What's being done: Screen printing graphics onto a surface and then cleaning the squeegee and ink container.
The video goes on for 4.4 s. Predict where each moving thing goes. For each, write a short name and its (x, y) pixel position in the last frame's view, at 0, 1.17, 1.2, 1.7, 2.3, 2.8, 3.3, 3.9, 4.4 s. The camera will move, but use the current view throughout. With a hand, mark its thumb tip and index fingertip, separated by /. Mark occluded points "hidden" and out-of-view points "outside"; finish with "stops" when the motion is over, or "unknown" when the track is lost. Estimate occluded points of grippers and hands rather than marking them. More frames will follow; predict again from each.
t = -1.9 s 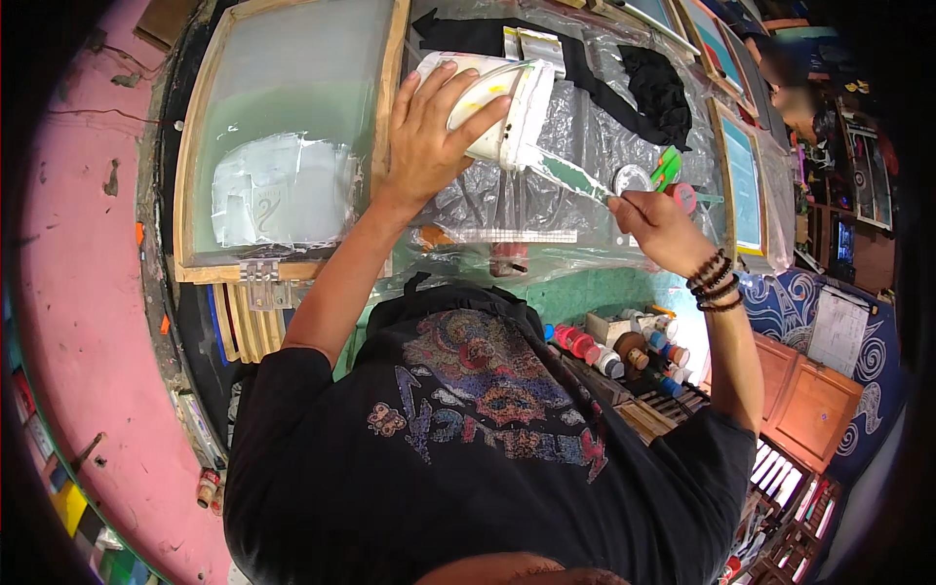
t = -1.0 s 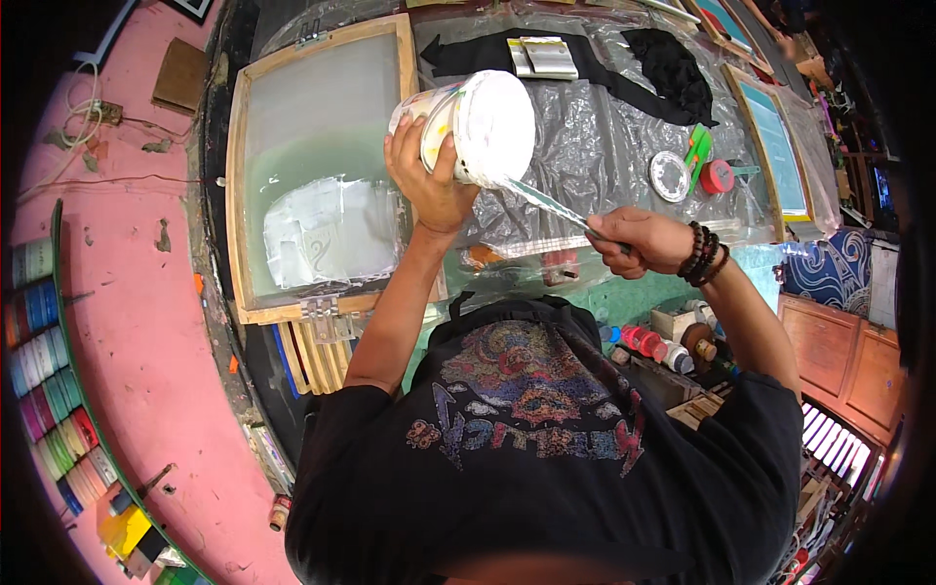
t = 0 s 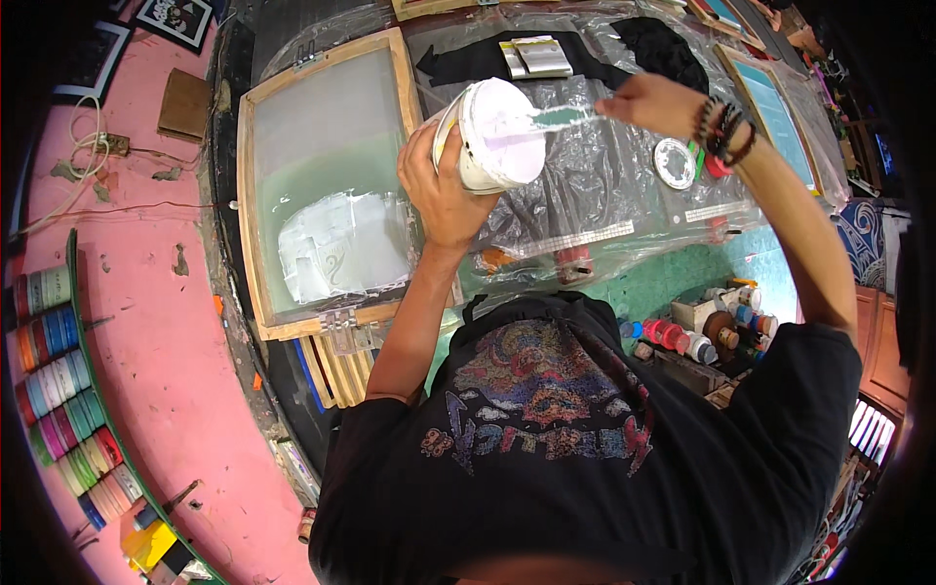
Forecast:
white ink tub with colorful label: (487, 136) (526, 170) (527, 170) (531, 187) (511, 170) (502, 156) (498, 140) (485, 147) (485, 151)
green ink spatula: (556, 118) (518, 95) (518, 95) (504, 111) (574, 155) (594, 134) (571, 108) (610, 111) (623, 115)
left hand: (508, 172)/(457, 126) (524, 223)/(496, 126) (523, 223)/(497, 126) (507, 239)/(505, 144) (500, 224)/(500, 137) (496, 203)/(492, 125) (496, 184)/(483, 114) (475, 175)/(474, 120) (472, 179)/(474, 126)
right hand: (596, 105)/(636, 120) (560, 40)/(587, 32) (558, 41)/(585, 31) (542, 79)/(572, 44) (645, 146)/(653, 107) (666, 145)/(676, 126) (632, 118)/(633, 93) (690, 134)/(692, 107) (711, 132)/(714, 111)

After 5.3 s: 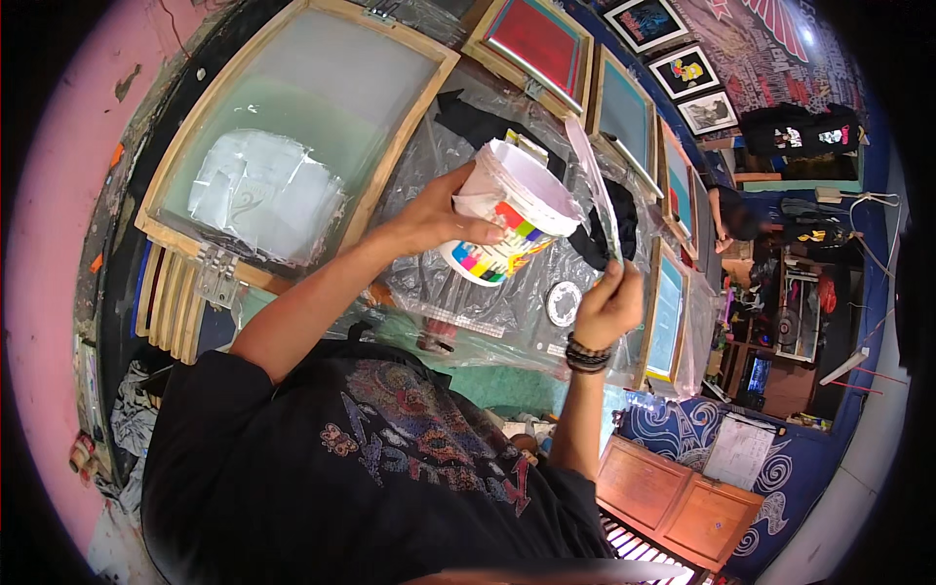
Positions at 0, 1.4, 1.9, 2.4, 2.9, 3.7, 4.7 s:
white ink tub with colorful label: (510, 212) (489, 182) (514, 204) (510, 204) (486, 181) (496, 190) (472, 180)
green ink spatula: (600, 197) (592, 246) (618, 188) (589, 167) (576, 193) (578, 172) (567, 216)
left hand: (499, 238)/(500, 179) (486, 205)/(475, 151) (510, 230)/(491, 167) (510, 235)/(490, 164) (487, 204)/(466, 147) (493, 220)/(472, 153) (461, 233)/(449, 137)
right hand: (615, 262)/(618, 261) (619, 296)/(626, 290) (618, 252)/(589, 253) (596, 241)/(571, 242) (594, 264)/(573, 272) (608, 243)/(581, 231) (600, 262)/(587, 255)

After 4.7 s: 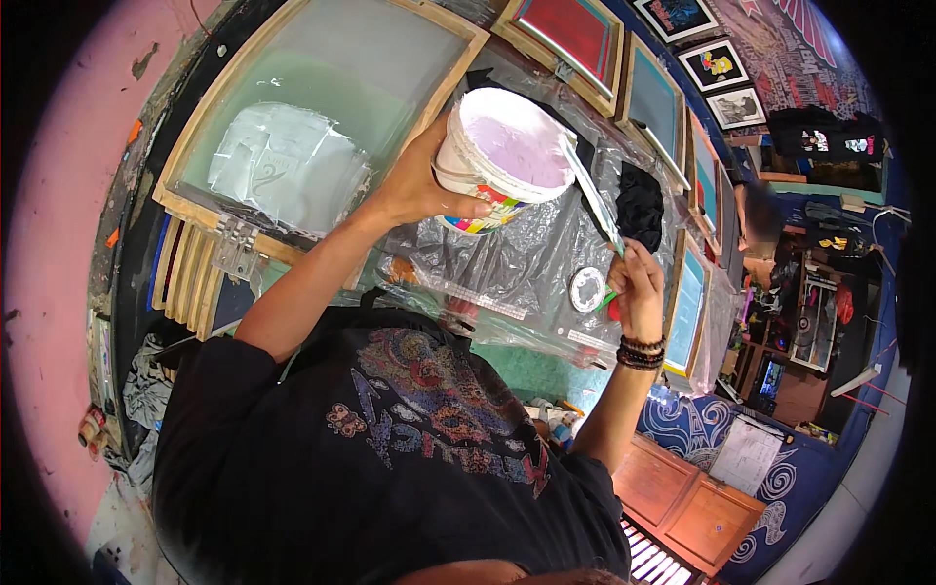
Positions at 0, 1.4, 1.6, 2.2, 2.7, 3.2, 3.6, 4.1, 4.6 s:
white ink tub with colorful label: (502, 158) (506, 164) (486, 149) (500, 166) (476, 205) (505, 199) (524, 191) (501, 152) (490, 152)
green ink spatula: (595, 200) (569, 157) (579, 189) (636, 203) (584, 205) (589, 227) (580, 244) (584, 228) (611, 240)
left hand: (489, 212)/(478, 115) (491, 217)/(484, 123) (472, 197)/(465, 107) (472, 223)/(487, 108) (443, 246)/(497, 141) (460, 217)/(535, 142) (488, 207)/(558, 143) (487, 198)/(485, 97) (487, 201)/(474, 110)
right hand: (627, 250)/(613, 242) (605, 231)/(603, 214) (609, 252)/(605, 236) (706, 261)/(704, 254) (653, 219)/(653, 207) (650, 252)/(651, 242) (630, 270)/(631, 272) (630, 295)/(636, 275) (662, 301)/(665, 283)

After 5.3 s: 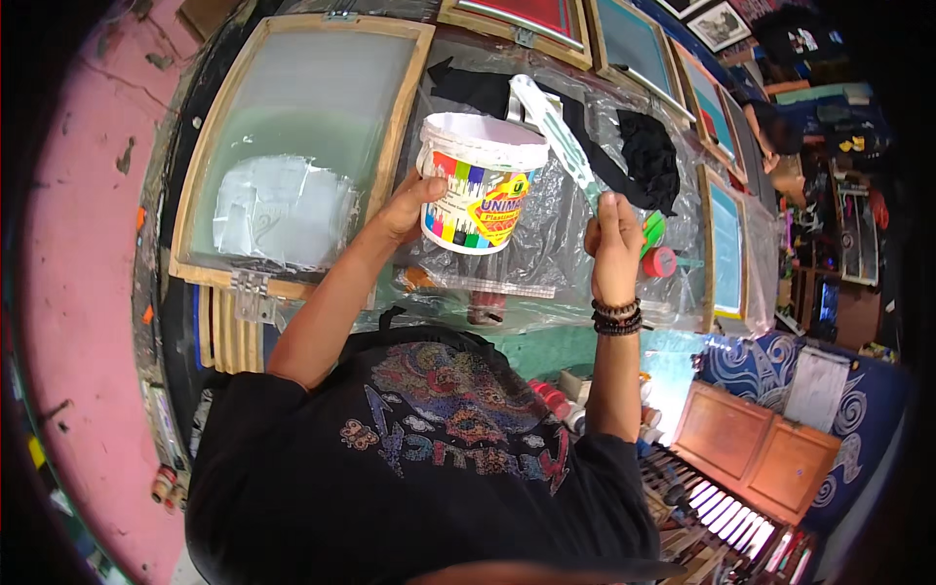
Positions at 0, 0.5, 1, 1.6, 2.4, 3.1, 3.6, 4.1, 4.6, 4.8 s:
white ink tub with colorful label: (480, 181) (478, 171) (493, 182) (476, 167) (480, 200) (472, 215) (474, 200) (480, 173) (450, 218) (438, 227)
green ink spatula: (562, 142) (559, 171) (563, 169) (614, 222) (556, 193) (579, 189) (624, 220) (616, 171) (491, 112) (470, 103)
left hand: (440, 185)/(466, 160) (483, 198)/(461, 143) (502, 214)/(464, 148) (490, 213)/(449, 142) (465, 208)/(464, 180) (479, 240)/(450, 190) (488, 233)/(456, 189) (493, 206)/(460, 163) (474, 249)/(428, 212) (468, 258)/(416, 223)
right hand: (611, 197)/(599, 222) (598, 226)/(586, 251) (603, 231)/(601, 237) (663, 268)/(660, 265) (588, 238)/(582, 264) (586, 250)/(573, 263) (620, 262)/(614, 263) (608, 218)/(604, 217) (470, 135)/(476, 140) (440, 120)/(450, 126)

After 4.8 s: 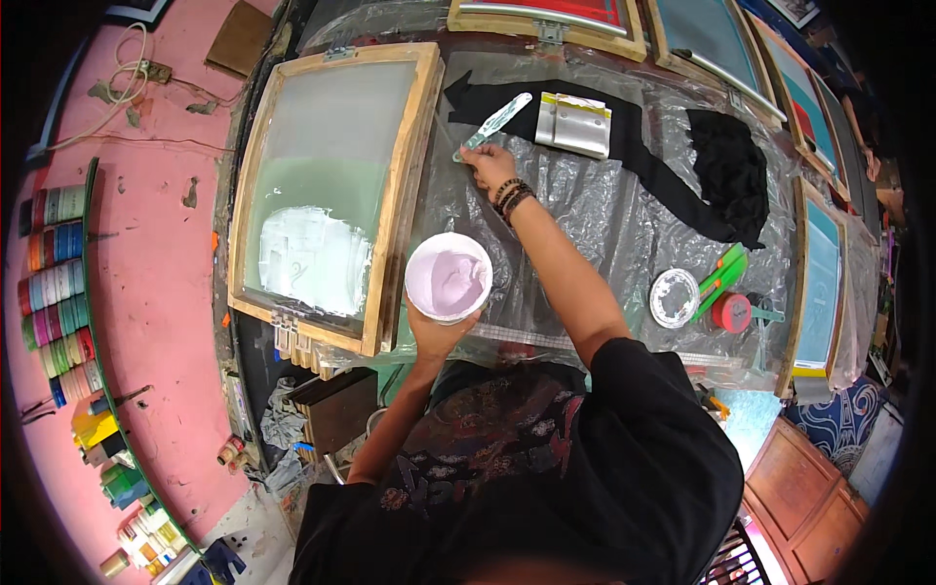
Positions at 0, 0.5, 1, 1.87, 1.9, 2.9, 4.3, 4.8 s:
white ink tub with colorful label: (449, 278) (426, 289) (428, 283) (469, 257) (469, 257) (465, 255) (518, 246) (519, 245)
green ink spatula: (493, 124) (478, 107) (488, 100) (633, 137) (634, 138) (632, 142) stops
left hand: (480, 311)/(427, 273) (463, 318)/(407, 287) (465, 316)/(411, 281) (484, 297)/(440, 253) (484, 296)/(439, 253) (483, 295)/(437, 255) (510, 278)/(481, 216) (450, 308)/(428, 282)
right hand: (460, 149)/(474, 154) (441, 118)/(452, 127) (458, 129)/(469, 135) (648, 171)/(648, 171) (649, 171)/(648, 170) (645, 171)/(647, 172) (663, 364)/(662, 355) (694, 214)/(700, 207)

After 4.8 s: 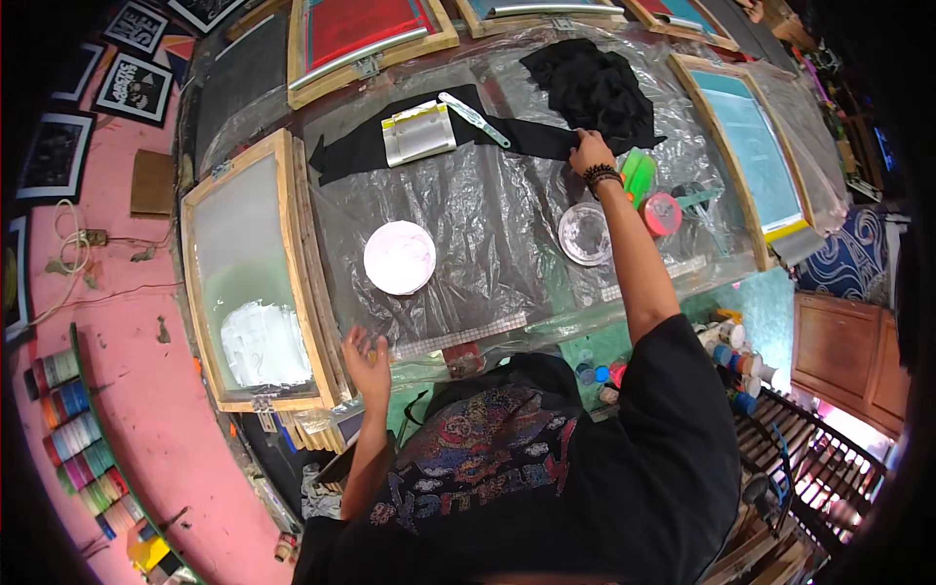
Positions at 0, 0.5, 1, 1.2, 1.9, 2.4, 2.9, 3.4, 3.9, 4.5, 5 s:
small black rag: (544, 140) (597, 111) (607, 105) (559, 180) (452, 338) (428, 382) (414, 417) (408, 401) (400, 428) (403, 413) (484, 327)
left hand: (383, 340)/(357, 326) (423, 339)/(415, 331) (515, 243)/(509, 229) (560, 259)/(525, 197) (489, 291)/(500, 289) (479, 334)/(476, 315) (466, 325)/(467, 322) (480, 347)/(483, 342) (469, 348)/(478, 338) (468, 346)/(470, 342) (426, 292)/(387, 271)
right hand: (574, 147)/(578, 138) (608, 85)/(616, 89) (646, 64)/(640, 65) (639, 139)/(632, 132) (499, 302)/(502, 279) (507, 304)/(497, 312) (488, 348)/(483, 334) (492, 365)/(465, 354) (475, 380)/(460, 368) (471, 361)/(477, 323) (528, 297)/(526, 281)

